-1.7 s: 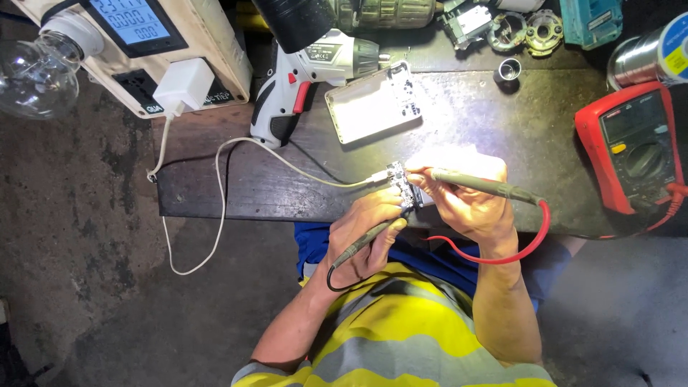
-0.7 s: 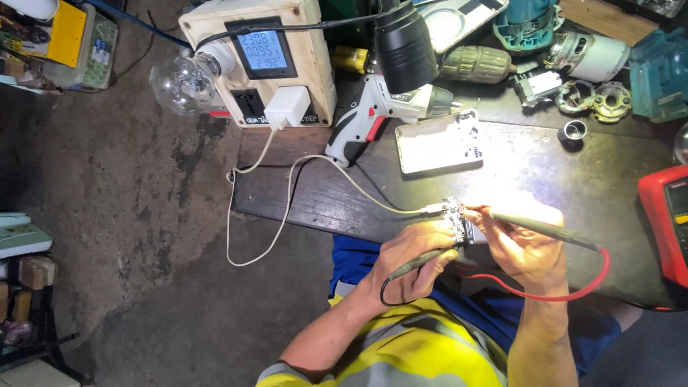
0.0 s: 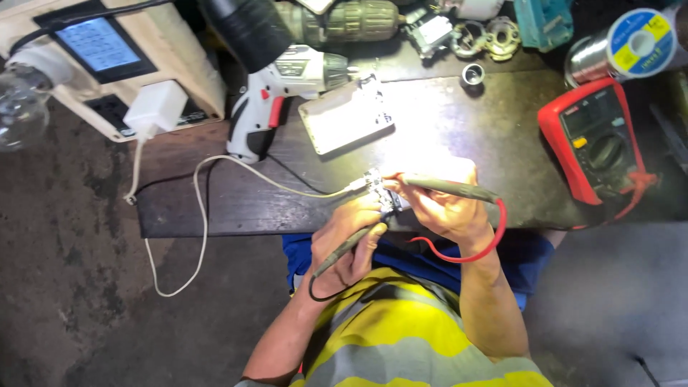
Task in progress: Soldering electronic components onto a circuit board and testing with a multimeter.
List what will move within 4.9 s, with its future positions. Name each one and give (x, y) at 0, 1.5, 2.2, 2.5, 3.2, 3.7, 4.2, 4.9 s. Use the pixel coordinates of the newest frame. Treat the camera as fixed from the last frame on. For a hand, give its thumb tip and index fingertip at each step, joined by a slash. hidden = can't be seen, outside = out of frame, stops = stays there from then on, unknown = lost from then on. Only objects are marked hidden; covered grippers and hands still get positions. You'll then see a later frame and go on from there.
left hand: (385, 225)/(378, 217) (388, 224)/(379, 215) (388, 223)/(379, 214) (387, 224)/(378, 215) (370, 230)/(375, 220) stops
right hand: (397, 180)/(398, 191) (388, 175)/(391, 181) (387, 176)/(390, 183) (386, 175)/(389, 182) (394, 178)/(387, 176) (398, 181)/(392, 174) (397, 182)/(394, 177) (397, 184)/(398, 169)

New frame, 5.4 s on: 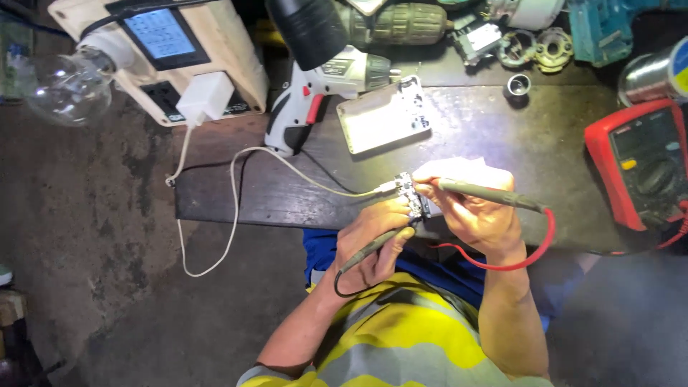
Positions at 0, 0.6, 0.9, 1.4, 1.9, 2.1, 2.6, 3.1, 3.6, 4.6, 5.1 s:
left hand: (412, 231)/(407, 221) (413, 230)/(407, 219) (413, 231)/(405, 220) (398, 234)/(403, 225) (397, 233)/(402, 222) (409, 233)/(403, 223) stops
right hand: (429, 187)/(432, 193) (428, 181)/(429, 189) (426, 180)/(427, 187) (429, 201)/(428, 179) (431, 188)/(433, 178) (425, 190)/(430, 188) (425, 181)/(426, 186) stops

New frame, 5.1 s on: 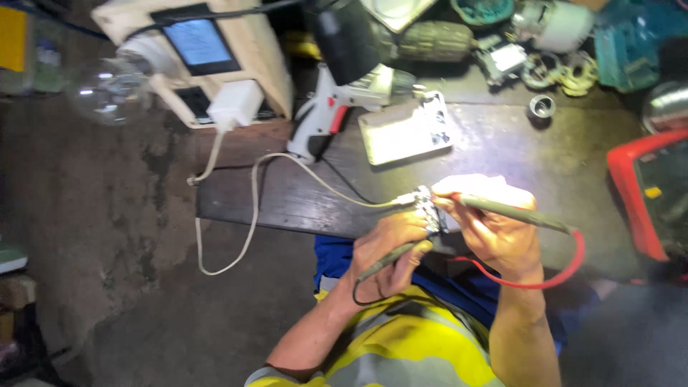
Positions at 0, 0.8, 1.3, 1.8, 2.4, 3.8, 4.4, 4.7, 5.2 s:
red multimeter probe: (505, 211) (509, 205) (528, 193) (515, 205) (514, 202) (515, 204) (516, 200) (523, 195) (524, 195)
left hand: (432, 243)/(424, 234) (414, 246)/(421, 237) (417, 250)/(419, 238) (424, 247)/(425, 235) (428, 247)/(424, 233) (429, 246)/(424, 232) (422, 250)/(420, 237) (411, 248)/(418, 239) (412, 248)/(418, 237)
right hand: (442, 193)/(443, 203) (451, 197)/(448, 199) (465, 201)/(467, 187) (443, 196)/(441, 200) (442, 201)/(445, 205) (438, 198)/(442, 200) (448, 199)/(448, 200) (455, 202)/(461, 186) (461, 197)/(456, 197)

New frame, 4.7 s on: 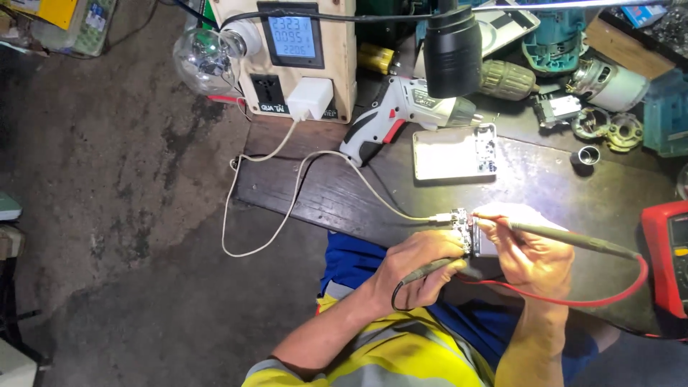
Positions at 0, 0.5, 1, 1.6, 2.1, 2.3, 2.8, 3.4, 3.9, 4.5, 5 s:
red multimeter probe: (557, 234) (558, 234) (551, 242) (548, 245) (549, 245) (549, 243) (568, 256) (581, 330) (555, 331) (550, 334) (549, 333)
black multimeter probe: (428, 269) (425, 269) (421, 271) (422, 272) (423, 271) (420, 271) (420, 271) (407, 262) (412, 243) stops
left hand: (454, 262)/(460, 255) (453, 262)/(459, 254) (468, 265)/(463, 255) (466, 264)/(461, 252) (467, 264)/(461, 252) (464, 264)/(461, 253) (451, 264)/(455, 253) (447, 259)/(448, 244) (446, 242)/(445, 226) stops
right hand: (487, 230)/(496, 215) (494, 225)/(490, 225) (486, 226)/(484, 231) (483, 229)/(481, 233) (481, 226)/(480, 231) (482, 226)/(480, 230) (491, 234)/(495, 234) (522, 280)/(514, 284) (505, 283)/(509, 277) (498, 282)/(503, 280) (496, 279)/(503, 278)

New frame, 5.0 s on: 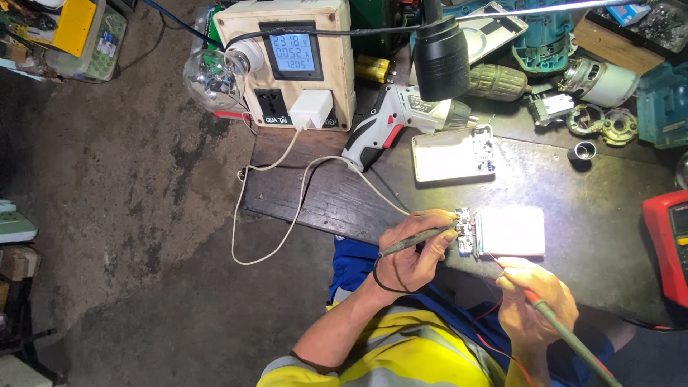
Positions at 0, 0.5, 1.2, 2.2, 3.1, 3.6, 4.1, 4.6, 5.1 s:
red multimeter probe: (557, 326) (557, 326) (556, 327) (557, 327) (568, 345) (560, 338) (552, 335) stops
black multimeter probe: (416, 239) (415, 239) (415, 240) (415, 239) (428, 245) stops
left hand: (448, 235)/(446, 221) (448, 235)/(448, 220) (448, 235)/(448, 221) (448, 235)/(448, 221) (471, 232)/(467, 221) (470, 234)/(465, 223) stops
right hand: (501, 274)/(508, 274) (502, 274)/(509, 274) (502, 276)/(507, 276) (502, 274)/(507, 275) (505, 273)/(506, 279) (494, 269)/(494, 270) (491, 270)/(491, 269) stops

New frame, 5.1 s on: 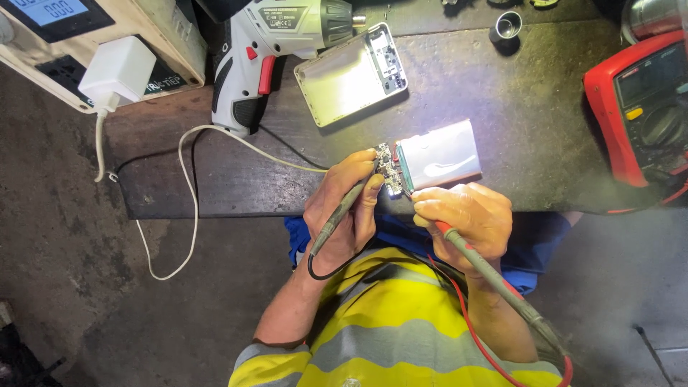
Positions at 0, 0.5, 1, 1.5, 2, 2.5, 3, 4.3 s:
red multimeter probe: (488, 271) (486, 270) (483, 276) (480, 273) (475, 258) (480, 274) (481, 282) (479, 254)
black multimeter probe: (341, 213) (347, 205) (346, 203) (345, 203) (351, 205) (345, 205) (341, 201) (356, 204)
right hand: (414, 214)/(416, 211) (416, 215)/(415, 212) (417, 216)/(415, 212) (418, 215)/(412, 210) (427, 221)/(420, 214) (470, 237)/(428, 216) (485, 237)/(436, 214) (429, 221)/(421, 210)

